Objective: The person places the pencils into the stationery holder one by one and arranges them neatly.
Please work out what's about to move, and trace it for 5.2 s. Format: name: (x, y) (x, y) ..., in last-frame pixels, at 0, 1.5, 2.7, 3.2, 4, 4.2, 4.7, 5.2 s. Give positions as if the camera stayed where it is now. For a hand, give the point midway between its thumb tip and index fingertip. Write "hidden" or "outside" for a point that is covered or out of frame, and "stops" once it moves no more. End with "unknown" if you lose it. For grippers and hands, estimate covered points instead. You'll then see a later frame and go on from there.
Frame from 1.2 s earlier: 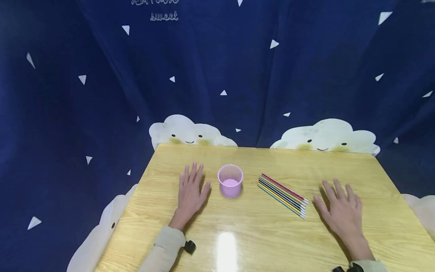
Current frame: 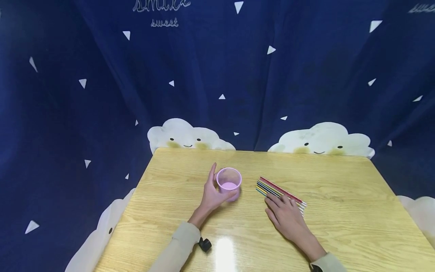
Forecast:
teal pencil: (277, 204) (276, 208) (260, 193) (253, 178) (237, 160) (234, 166) (230, 176) (229, 176)
left hand: (227, 177) (233, 182) stops
right hand: (267, 204) (265, 202) (258, 184) (254, 168) (239, 156) (235, 160) (230, 171) (229, 171)

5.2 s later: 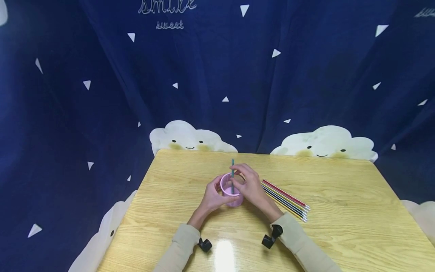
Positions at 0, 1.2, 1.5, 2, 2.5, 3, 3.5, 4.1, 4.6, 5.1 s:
right hand: (233, 174) (238, 176) (248, 179) (263, 194) (268, 200) stops

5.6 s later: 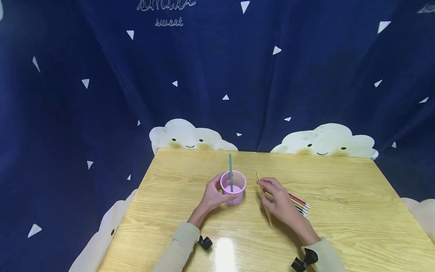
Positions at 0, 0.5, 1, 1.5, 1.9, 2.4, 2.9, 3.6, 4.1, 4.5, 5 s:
yellow pencil: (264, 200) (260, 179) (247, 162) (240, 169) (237, 172) (234, 175) stops
right hand: (261, 189) (260, 169) (249, 155) (241, 162) (236, 167) (234, 169) (240, 172) (259, 182) (268, 194) (271, 197) (269, 199)

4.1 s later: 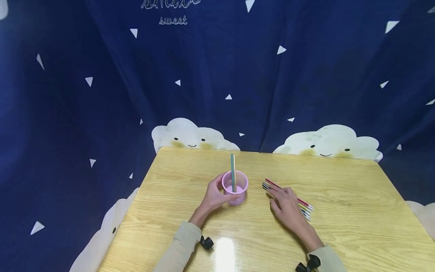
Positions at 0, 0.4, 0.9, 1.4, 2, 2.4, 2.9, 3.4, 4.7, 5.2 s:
black pencil: (285, 203) (285, 203) (285, 203) (283, 206) (283, 208) (282, 210) (281, 211) (277, 206) (261, 177) (254, 162)
right hand: (271, 194) (273, 198) (272, 200) (270, 202) (268, 201) (269, 202) (267, 203) (267, 198) (262, 166) (257, 153)

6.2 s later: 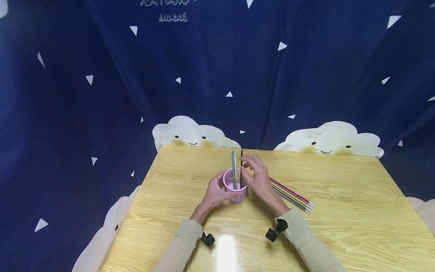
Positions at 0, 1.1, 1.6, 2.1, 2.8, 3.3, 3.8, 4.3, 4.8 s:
black striped pencil: (286, 198) (286, 198) (286, 198) (286, 198) (286, 198) (282, 203) (281, 205) (279, 204) (277, 199)
right hand: (243, 163) (245, 169) (258, 178) (267, 187) (272, 195) (268, 198) (268, 198) (268, 198) (268, 193)

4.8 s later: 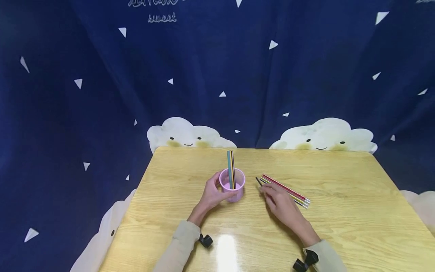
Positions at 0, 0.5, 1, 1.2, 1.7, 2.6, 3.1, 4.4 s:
black striped pencil: (273, 198) (265, 188) (254, 172) (249, 166) (244, 157) (238, 167) (237, 170) (235, 170)
right hand: (264, 192) (260, 178) (251, 162) (249, 157) (246, 152) (238, 160) (236, 163) (256, 180)

